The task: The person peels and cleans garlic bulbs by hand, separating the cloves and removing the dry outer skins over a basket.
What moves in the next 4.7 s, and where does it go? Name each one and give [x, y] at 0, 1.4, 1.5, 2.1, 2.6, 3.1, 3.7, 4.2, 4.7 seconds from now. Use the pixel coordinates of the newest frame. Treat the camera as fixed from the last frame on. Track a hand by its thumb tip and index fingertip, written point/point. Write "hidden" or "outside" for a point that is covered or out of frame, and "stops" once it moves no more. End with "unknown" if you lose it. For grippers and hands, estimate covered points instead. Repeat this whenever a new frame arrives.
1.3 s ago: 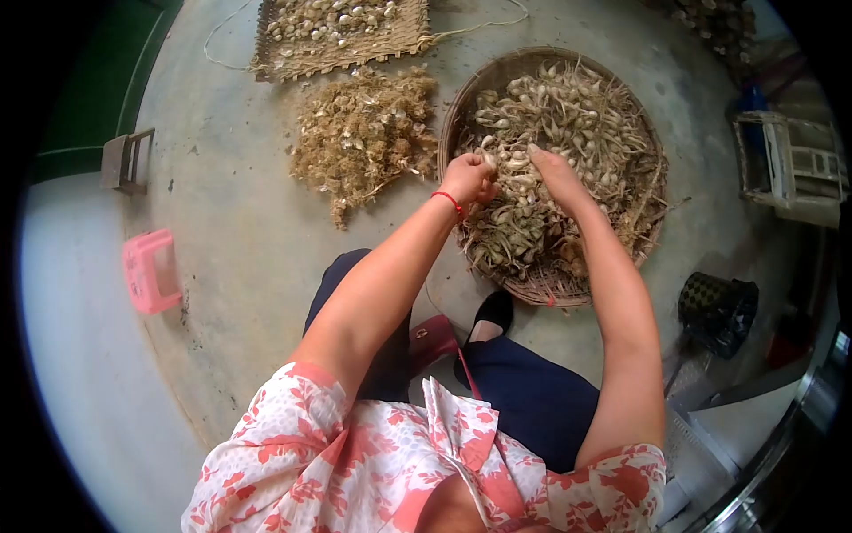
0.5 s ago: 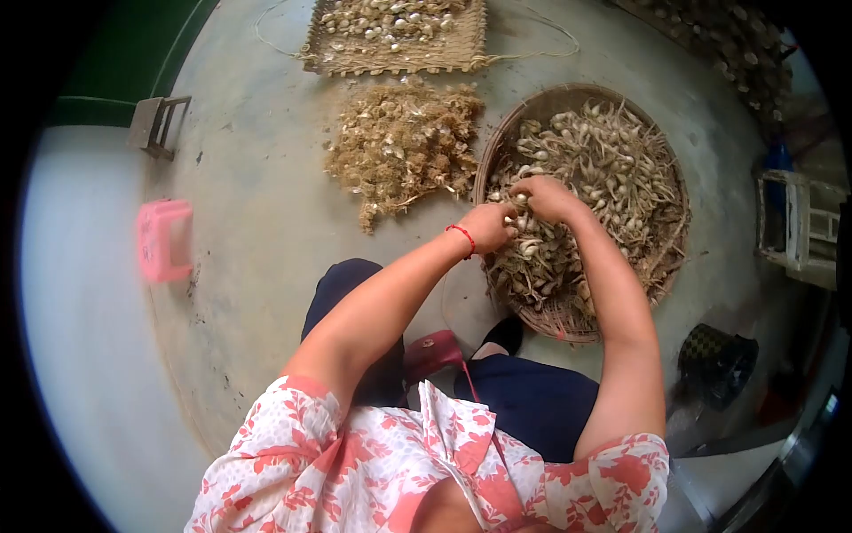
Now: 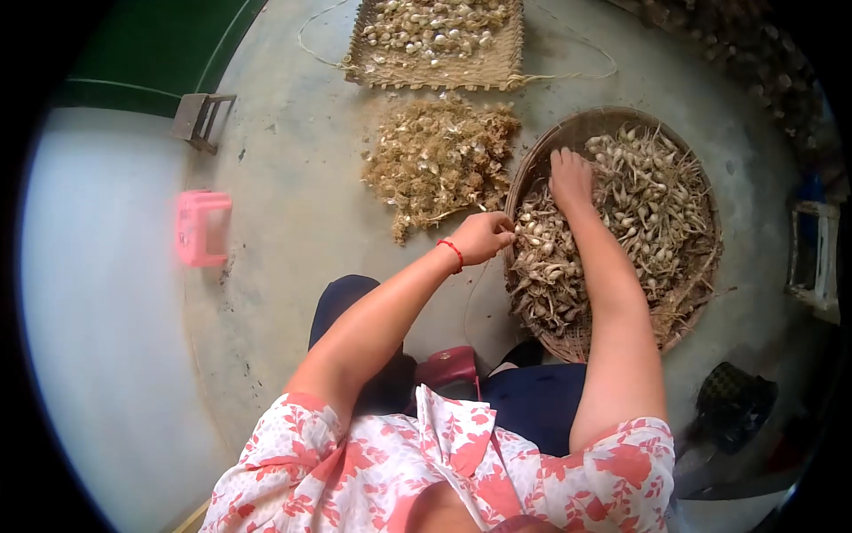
bunch of garlic bulbs with dry stalks: [541, 245] [570, 260] [568, 255] [552, 241] [553, 243] [580, 260] [564, 271] [554, 249] [552, 240]
left hand: [511, 236]/[509, 229] [565, 243]/[566, 235] [554, 236]/[552, 224] [542, 211]/[542, 211] [527, 234]/[538, 231] [589, 234]/[575, 212] [570, 239]/[571, 245] [535, 222]/[534, 212] [533, 218]/[532, 213]
right hand: [556, 173]/[556, 154] [589, 227]/[593, 228] [595, 220]/[598, 229] [550, 206]/[554, 207] [566, 171]/[571, 164] [593, 217]/[591, 220] [575, 255]/[576, 257] [575, 226]/[584, 223] [568, 182]/[559, 171]

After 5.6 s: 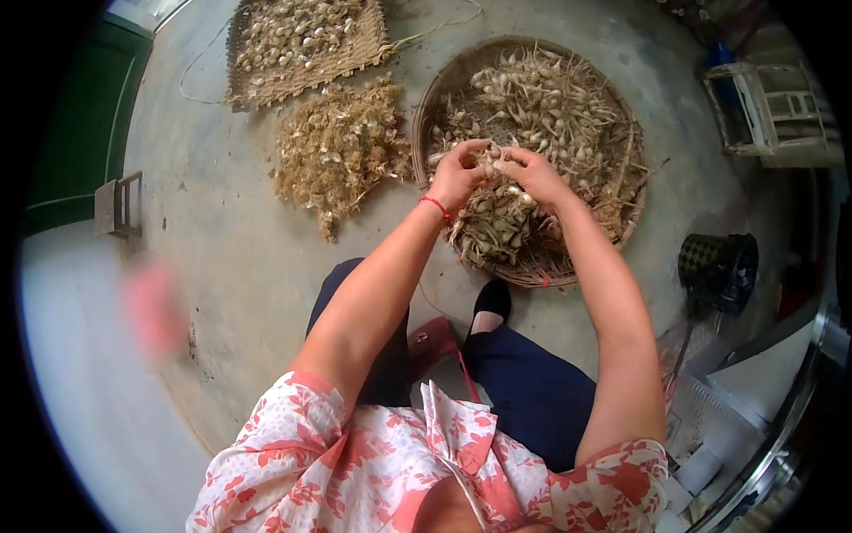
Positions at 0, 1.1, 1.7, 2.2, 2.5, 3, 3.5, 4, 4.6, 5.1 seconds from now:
bunch of garlic bulbs with dry stalks: [494, 184] [483, 178] [480, 175] [486, 179] [489, 178] [485, 173] [477, 190] [475, 180] [474, 184] [473, 173]
left hand: [487, 162]/[486, 148] [473, 161]/[474, 156] [469, 157]/[466, 151] [479, 175]/[480, 174] [469, 158]/[476, 155] [476, 152]/[477, 155] [466, 177]/[480, 149] [469, 163]/[465, 165] [456, 169]/[458, 160] [454, 145]/[454, 145]
right hand: [496, 162]/[495, 160] [472, 123]/[461, 126] [477, 142]/[472, 146] [475, 150]/[473, 149] [495, 148]/[496, 156] [483, 140]/[474, 138] [475, 169]/[470, 167] [468, 161]/[455, 152] [459, 125]/[462, 117] [468, 163]/[471, 158]

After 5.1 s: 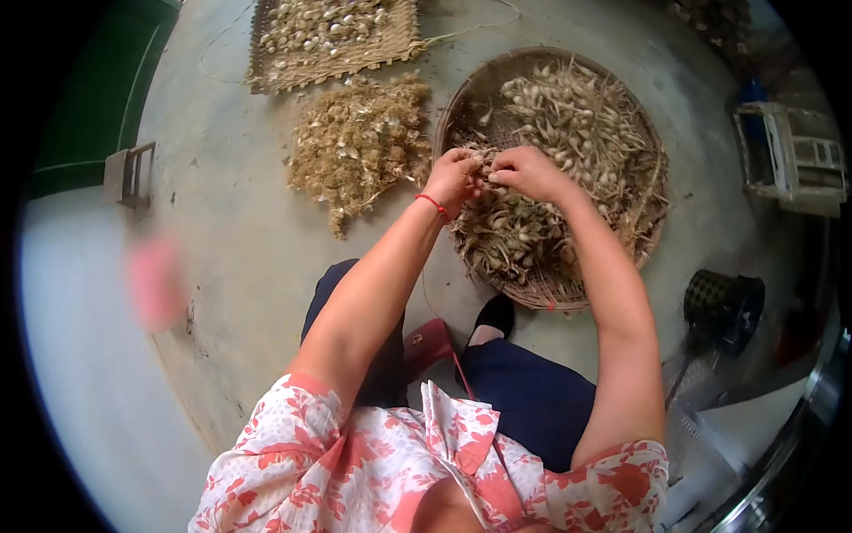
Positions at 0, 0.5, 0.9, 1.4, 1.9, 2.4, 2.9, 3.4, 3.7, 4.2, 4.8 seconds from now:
bunch of garlic bulbs with dry stalks: [494, 191] [507, 205] [495, 199] [505, 198] [507, 204] [517, 196] [512, 197] [514, 193] stops
left hand: [477, 158]/[478, 159] [499, 168]/[495, 171] [465, 156]/[474, 166] [476, 160]/[480, 156] [473, 162]/[463, 149] [482, 168]/[482, 162] [503, 172]/[504, 173] [477, 159]/[471, 144] [488, 166]/[489, 157] [503, 169]/[508, 158] [496, 164]/[505, 162]
right hand: [490, 179]/[493, 173] [510, 193]/[516, 189] [494, 188]/[500, 192] [524, 156]/[520, 160] [510, 173]/[512, 167] [551, 160]/[550, 161] [513, 163]/[514, 167] [552, 172]/[549, 150] [561, 176]/[565, 164] [537, 164]/[536, 158] [530, 153]/[532, 149]

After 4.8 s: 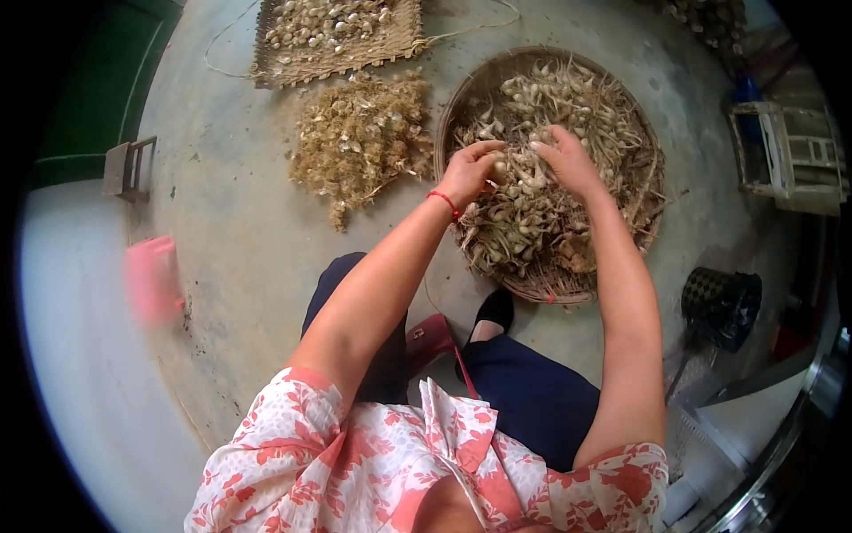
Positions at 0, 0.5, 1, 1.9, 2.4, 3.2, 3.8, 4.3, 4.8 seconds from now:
bunch of garlic bulbs with dry stalks: [518, 180] [514, 184] [514, 183] [504, 179] [496, 180] [490, 181] [492, 185] [506, 185] [511, 194]
left hand: [497, 156]/[506, 154] [496, 149]/[498, 154] [515, 166]/[509, 172] [493, 147]/[495, 148] [499, 146]/[499, 154] [467, 134]/[480, 141] [465, 144]/[470, 144] [485, 177]/[481, 158] [483, 171]/[478, 167]
right hand: [531, 145]/[533, 142] [523, 139]/[523, 140] [522, 135]/[523, 128] [511, 150]/[516, 152] [504, 153]/[500, 169] [474, 169]/[478, 162] [505, 168]/[508, 169] [524, 145]/[518, 142] [547, 207]/[547, 195]

